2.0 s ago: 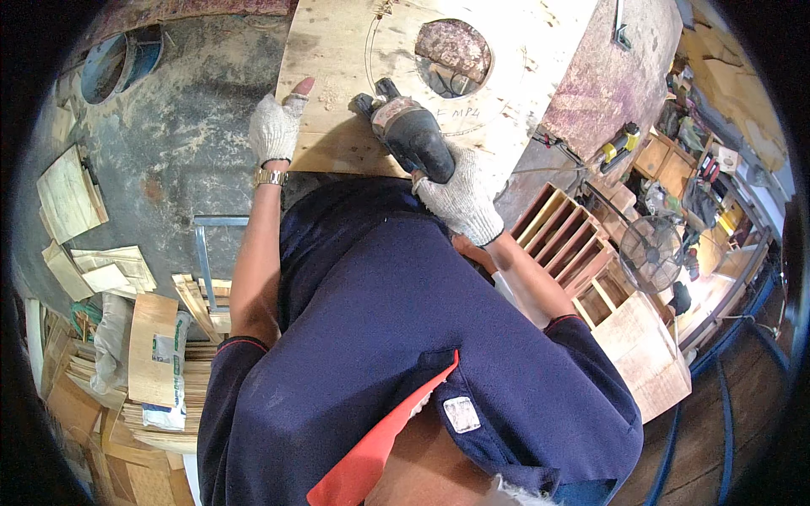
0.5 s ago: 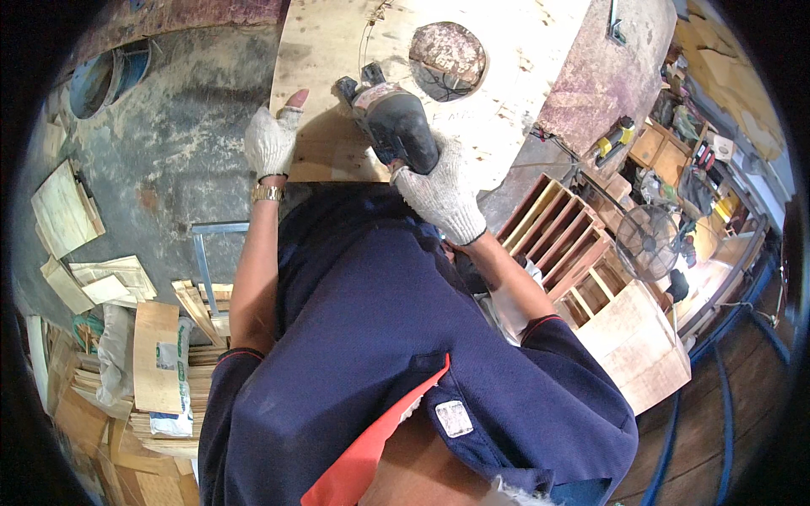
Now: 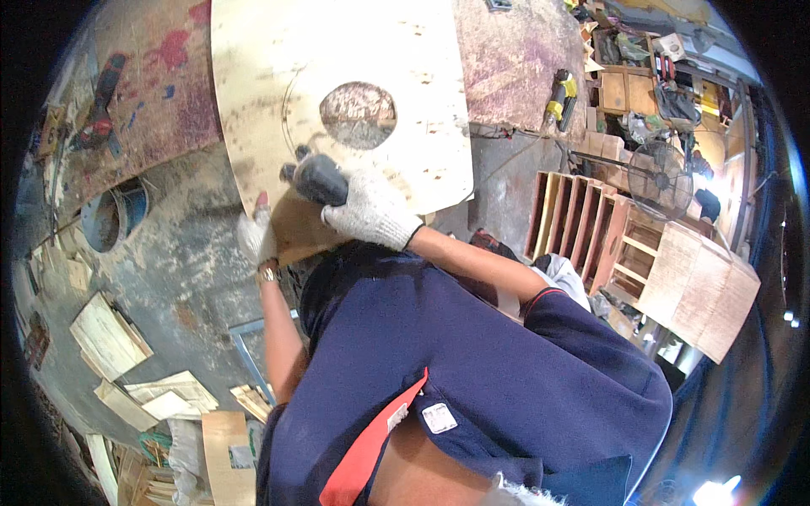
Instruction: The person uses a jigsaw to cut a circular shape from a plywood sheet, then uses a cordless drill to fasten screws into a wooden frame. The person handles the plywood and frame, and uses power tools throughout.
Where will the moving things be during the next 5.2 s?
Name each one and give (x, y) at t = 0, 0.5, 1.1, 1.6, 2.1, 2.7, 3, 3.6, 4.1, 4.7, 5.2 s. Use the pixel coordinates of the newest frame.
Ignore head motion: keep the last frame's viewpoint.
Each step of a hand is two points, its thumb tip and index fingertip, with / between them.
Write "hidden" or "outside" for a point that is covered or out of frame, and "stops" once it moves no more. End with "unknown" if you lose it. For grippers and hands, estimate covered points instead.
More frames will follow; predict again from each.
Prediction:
dark blue corded jigsaw: (316, 177) (397, 183) (460, 105) stops
plywood sheet with round hole: (342, 111) (350, 89) (385, 89) (395, 97) (455, 103) (459, 103) (469, 142) (504, 201) (515, 348) stops
left hand: (267, 194)/(257, 216) (283, 216)/(276, 215) (286, 186)/(294, 182) (308, 174)/(313, 170) (332, 173)/(334, 167) (382, 166)/(381, 178) (341, 157)/(330, 165) (368, 155)/(354, 158) (425, 200)/(411, 196) (540, 241)/(541, 220) (565, 239)/(573, 212)
right hand: (329, 210)/(344, 193) (364, 207)/(366, 190) (431, 166)/(430, 163) (390, 181)/(387, 186) (424, 124)/(414, 132) (461, 158)/(465, 146) (421, 188)/(426, 183) (385, 230)/(389, 227) (412, 239)/(412, 235) (456, 291)/(452, 291) (458, 279)/(452, 286)

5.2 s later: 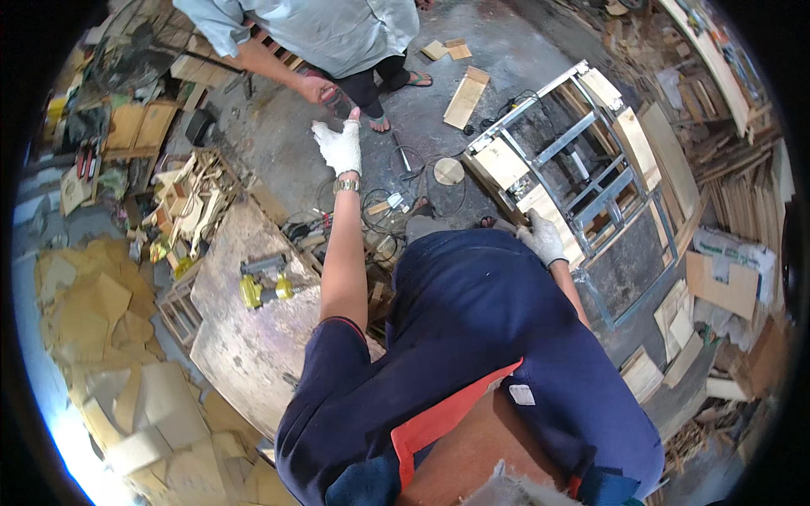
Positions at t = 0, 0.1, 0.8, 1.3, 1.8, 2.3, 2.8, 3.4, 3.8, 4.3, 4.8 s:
red and black cordless drill: (337, 101) (334, 95) (466, 125) (557, 213) (597, 223) (588, 217) (514, 150) (509, 146) stops
left hand: (357, 110)/(313, 122) (364, 96)/(315, 111) (458, 171)/(450, 147) (533, 227)/(564, 213) (536, 186)/(558, 176) (529, 173)/(537, 168) (504, 143)/(487, 148) (491, 161)/(476, 156) stops
right hand: (520, 228)/(528, 216) (507, 228)/(517, 214) (484, 215)/(506, 188) (511, 245)/(528, 235) (571, 229)/(583, 222) (552, 220)/(553, 223) (474, 171)/(489, 187) (471, 177)/(478, 179) stops

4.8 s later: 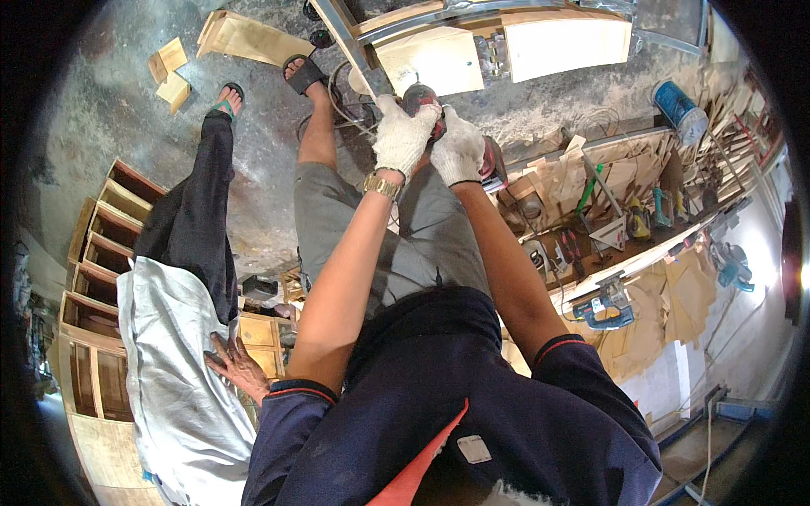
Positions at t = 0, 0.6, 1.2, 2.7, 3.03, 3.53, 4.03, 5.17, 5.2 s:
red and black cordless drill: (439, 124) (455, 150) (472, 152) (465, 162) (466, 161) (466, 162) (466, 161) (394, 170) (391, 161)
left hand: (434, 107)/(395, 103) (489, 167)/(426, 133) (497, 173)/(447, 134) (406, 92)/(394, 85) (409, 94)/(400, 89) (405, 98)/(397, 95) (366, 131)/(361, 134) (268, 135)/(260, 133) (267, 133)/(259, 131)
right hand: (441, 130)/(445, 118) (456, 145)/(453, 141) (449, 157)/(450, 154) (447, 156)/(448, 154) (447, 159)/(451, 153) (448, 157)/(449, 151) (454, 156)/(456, 150) (380, 171)/(386, 155) (378, 171)/(384, 153)

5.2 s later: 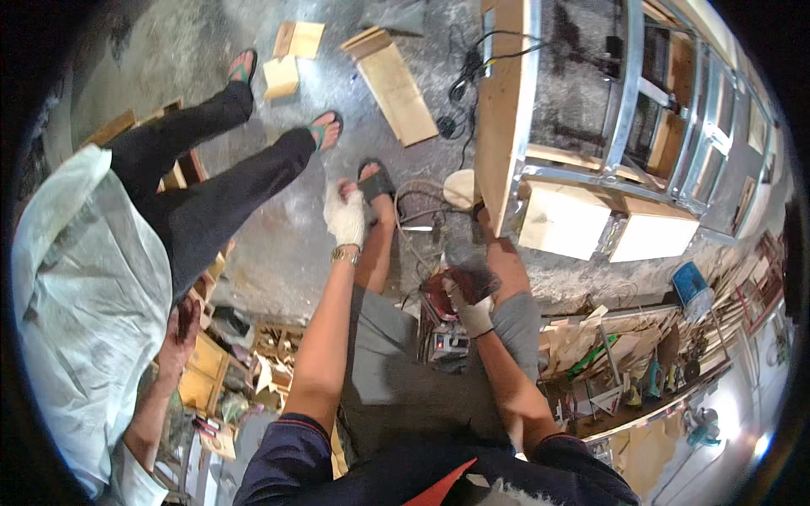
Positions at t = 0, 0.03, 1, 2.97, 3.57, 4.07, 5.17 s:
red and black cordless drill: (461, 291) (462, 281) (478, 282) (467, 278) (478, 271) (478, 270) (469, 270)
left hand: (357, 191)/(349, 182) (358, 187)/(350, 179) (403, 33)/(392, 27) (421, 47)/(416, 43) (429, 44)/(424, 38) (412, 45)/(411, 40) (391, 55)/(379, 56)
right hand: (448, 287)/(457, 272) (446, 285)/(456, 270) (480, 278)/(465, 266) (444, 294)/(449, 269) (457, 287)/(475, 264) (484, 272)/(474, 257) (460, 273)/(461, 258)

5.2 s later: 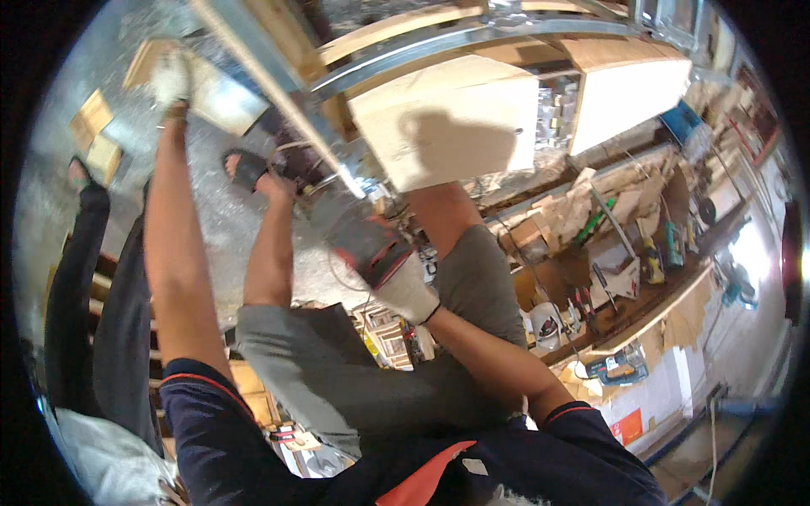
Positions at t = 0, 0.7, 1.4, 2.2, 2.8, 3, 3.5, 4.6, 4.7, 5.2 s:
red and black cordless drill: (367, 244) (383, 232) (396, 240) (459, 269) (490, 274) (504, 271) (527, 288) (462, 337) (466, 328) (526, 203)
small dark screw: hidden hidden hidden (342, 253) (390, 262) (406, 266) (427, 264) hidden hidden hidden
left hand: (176, 49)/(173, 55) (180, 0)/(175, 4) (254, 171)/(258, 165) (320, 260)/(342, 243) (362, 255)/(391, 259) (380, 259)/(404, 268) (419, 251)/(432, 263) (367, 193)/(386, 190) (377, 195)/(389, 198) (422, 140)/(434, 137)
right hand: (353, 258)/(351, 232) (361, 259)/(373, 224) (374, 267)/(380, 238) (464, 252)/(433, 248) (492, 256)/(478, 255) (509, 263)/(493, 251) (523, 289)/(514, 249) (490, 374)/(482, 308) (513, 364)/(481, 293) (546, 236)/(527, 162)

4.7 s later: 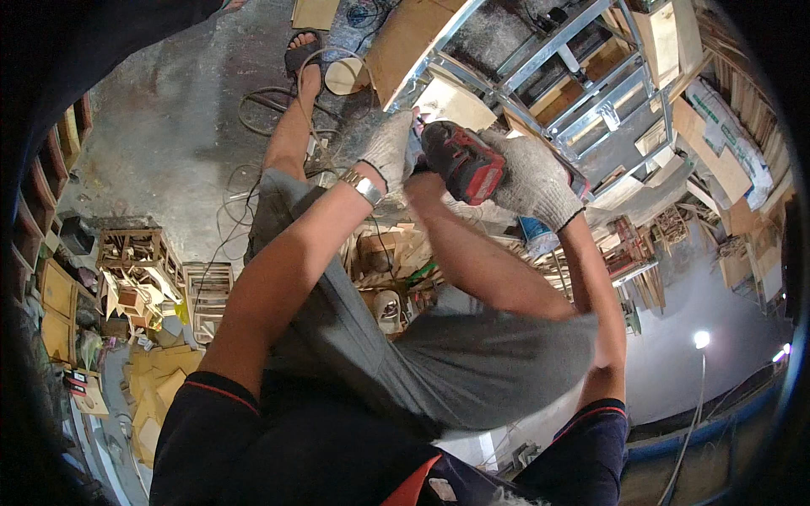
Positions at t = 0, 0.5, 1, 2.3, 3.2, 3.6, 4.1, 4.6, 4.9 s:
red and black cordless drill: (466, 162) (468, 159) (483, 134) (476, 138) (467, 160) (462, 147) (458, 152) stops
left hand: (414, 112)/(418, 117) (427, 112)/(433, 115) (440, 95)/(440, 94) (431, 104)/(436, 102) (428, 122)/(436, 124) (461, 141)/(434, 128) (449, 139)/(435, 119) (443, 137)/(434, 119) (440, 136)/(433, 120)
right hand: (483, 182)/(483, 146) (472, 176)/(477, 144) (481, 154)/(491, 124) (477, 159)/(488, 131) (467, 173)/(480, 150) (462, 168)/(473, 149) (454, 168)/(464, 147) stops

